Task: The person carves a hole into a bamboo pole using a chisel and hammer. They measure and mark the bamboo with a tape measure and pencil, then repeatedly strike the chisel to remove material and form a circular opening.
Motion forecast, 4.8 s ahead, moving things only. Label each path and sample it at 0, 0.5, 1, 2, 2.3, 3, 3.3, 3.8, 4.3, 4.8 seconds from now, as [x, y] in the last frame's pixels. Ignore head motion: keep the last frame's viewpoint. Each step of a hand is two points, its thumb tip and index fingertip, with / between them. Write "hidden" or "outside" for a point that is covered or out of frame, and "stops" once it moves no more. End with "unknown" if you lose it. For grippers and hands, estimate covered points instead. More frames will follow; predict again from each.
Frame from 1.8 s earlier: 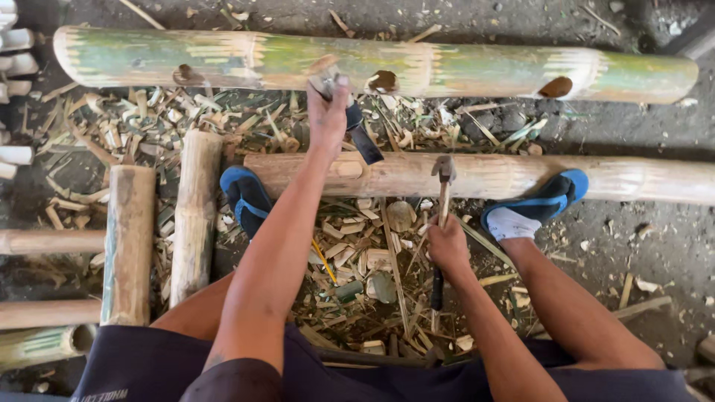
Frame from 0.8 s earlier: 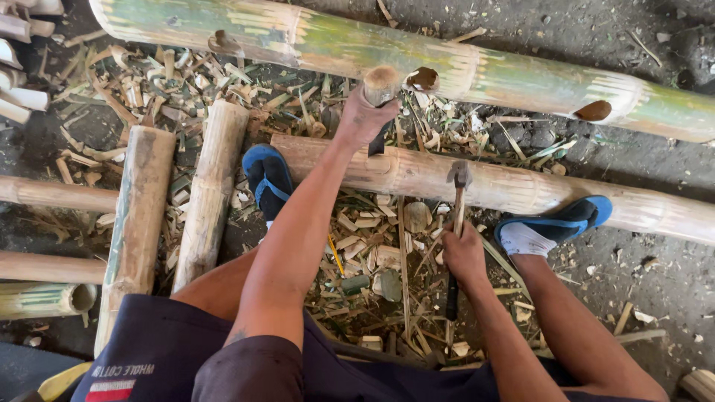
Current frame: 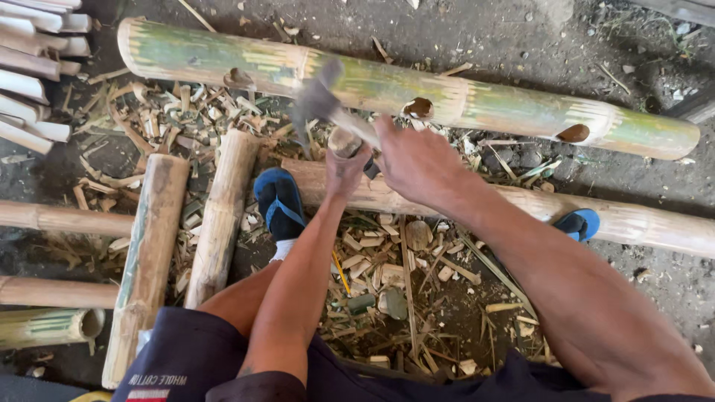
wooden-handled chisel: [353, 152] [361, 146] [360, 149] [408, 109] [455, 120] [468, 166] [452, 172] stops
claw hammer with black grip: [369, 134] [372, 127] [377, 139] [473, 227] [493, 241] [600, 226] [586, 227] [550, 225] [512, 220] [474, 240]
left hand: [370, 141]/[366, 132] [377, 140]/[369, 131] [377, 141]/[370, 129] [427, 115]/[417, 95] [473, 140]/[466, 106] [474, 187]/[485, 166] [446, 194]/[457, 164] [445, 192]/[457, 168] [440, 191]/[452, 163] [442, 191]/[455, 156]
right hand: [384, 149]/[389, 130] [390, 148]/[395, 126] [397, 155]/[396, 123] [462, 224]/[467, 222] [478, 242]/[481, 241] [549, 212]/[557, 205] [586, 219]/[571, 215] [542, 221]/[545, 214] [506, 222]/[512, 217] [464, 232]/[467, 230]

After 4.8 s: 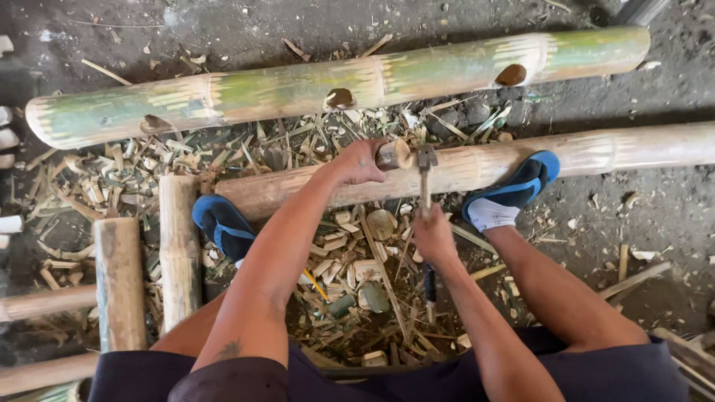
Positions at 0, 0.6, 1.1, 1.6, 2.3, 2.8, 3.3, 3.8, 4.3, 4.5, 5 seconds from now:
wooden-handled chisel: [385, 156] [361, 162] [261, 162] [267, 180] [267, 186] [280, 179] [277, 174] [282, 176] [284, 184] [285, 181] [289, 174]
claw hammer with black grip: [427, 221] [411, 209] [395, 213] [398, 222] [397, 222] [384, 203] [292, 176] [287, 179] [281, 190] [227, 175] [255, 169]
left hand: [382, 181]/[387, 143] [360, 188]/[366, 152] [258, 159]/[234, 145] [267, 175]/[242, 168] [272, 178]/[254, 171] [298, 173]/[284, 167] [302, 162]/[284, 153] [307, 169]/[304, 166] [313, 174]/[303, 167] [307, 169]/[296, 162] [310, 166]/[308, 160]
right hand: [414, 216]/[419, 213] [404, 216]/[408, 207] [387, 219]/[389, 219] [384, 218]/[386, 214] [385, 223]/[386, 217] [371, 201]/[372, 200] [294, 177]/[297, 168] [296, 185]/[294, 177] [275, 187]/[274, 176] [251, 183]/[253, 168] [290, 182]/[288, 174]

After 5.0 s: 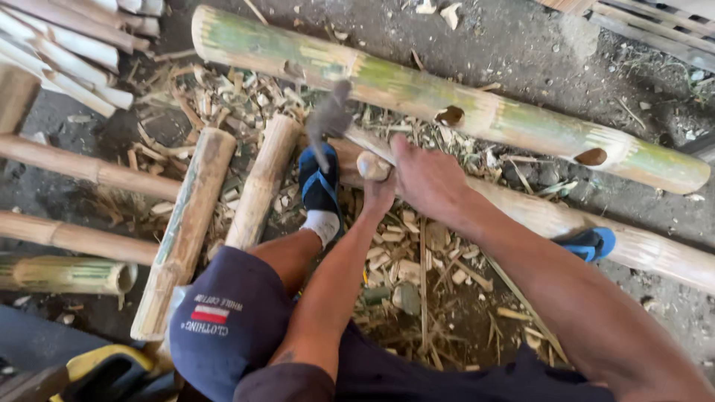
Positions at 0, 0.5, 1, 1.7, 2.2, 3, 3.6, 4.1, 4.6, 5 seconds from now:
wooden-handled chisel: [374, 169] [369, 175] [362, 180] [364, 173] [368, 180] [379, 193] [454, 150] [477, 180] [482, 190] [479, 196]
claw hammer with black grip: [385, 151] [422, 189] [458, 232] [444, 232] [451, 245] [455, 250] [491, 255] [676, 268] [672, 270] [573, 256]
left hand: [396, 169]/[395, 164] [381, 171]/[378, 174] [367, 167]/[362, 166] [371, 160]/[368, 160] [370, 163]/[364, 158] [387, 176]/[380, 172] [474, 160]/[460, 124] [479, 199]/[498, 171] [473, 213]/[488, 191] [467, 212]/[480, 196]
right hand: [411, 172]/[410, 165] [430, 205]/[433, 197] [453, 229]/[455, 223] [437, 228]/[437, 225] [442, 241]/[444, 238] [444, 241]/[443, 241] [478, 240]/[481, 241] [651, 249]/[662, 244] [673, 258]/[659, 254] [564, 256]/[560, 250]

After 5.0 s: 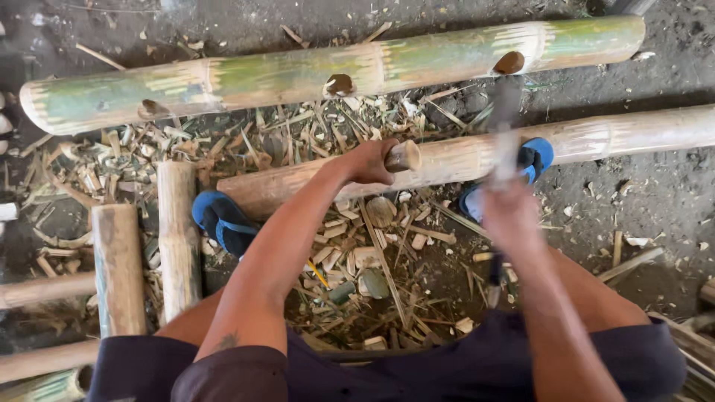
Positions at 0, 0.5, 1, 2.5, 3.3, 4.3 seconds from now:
wooden-handled chisel: [395, 157] [389, 165] [386, 170] [325, 109] [310, 116] [336, 164]
claw hammer with black grip: [502, 188] [497, 190] [459, 206] [428, 228] [364, 100] [388, 167]
left hand: [389, 180]/[398, 156] [384, 189]/[391, 164] [381, 194]/[390, 163] [344, 105]/[320, 84] [322, 101]/[314, 88] [345, 173]/[343, 144]
right hand: [492, 192]/[489, 185] [486, 189]/[490, 178] [451, 200]/[460, 194] [418, 225]/[418, 224] [365, 107]/[370, 93] [385, 172]/[387, 164]

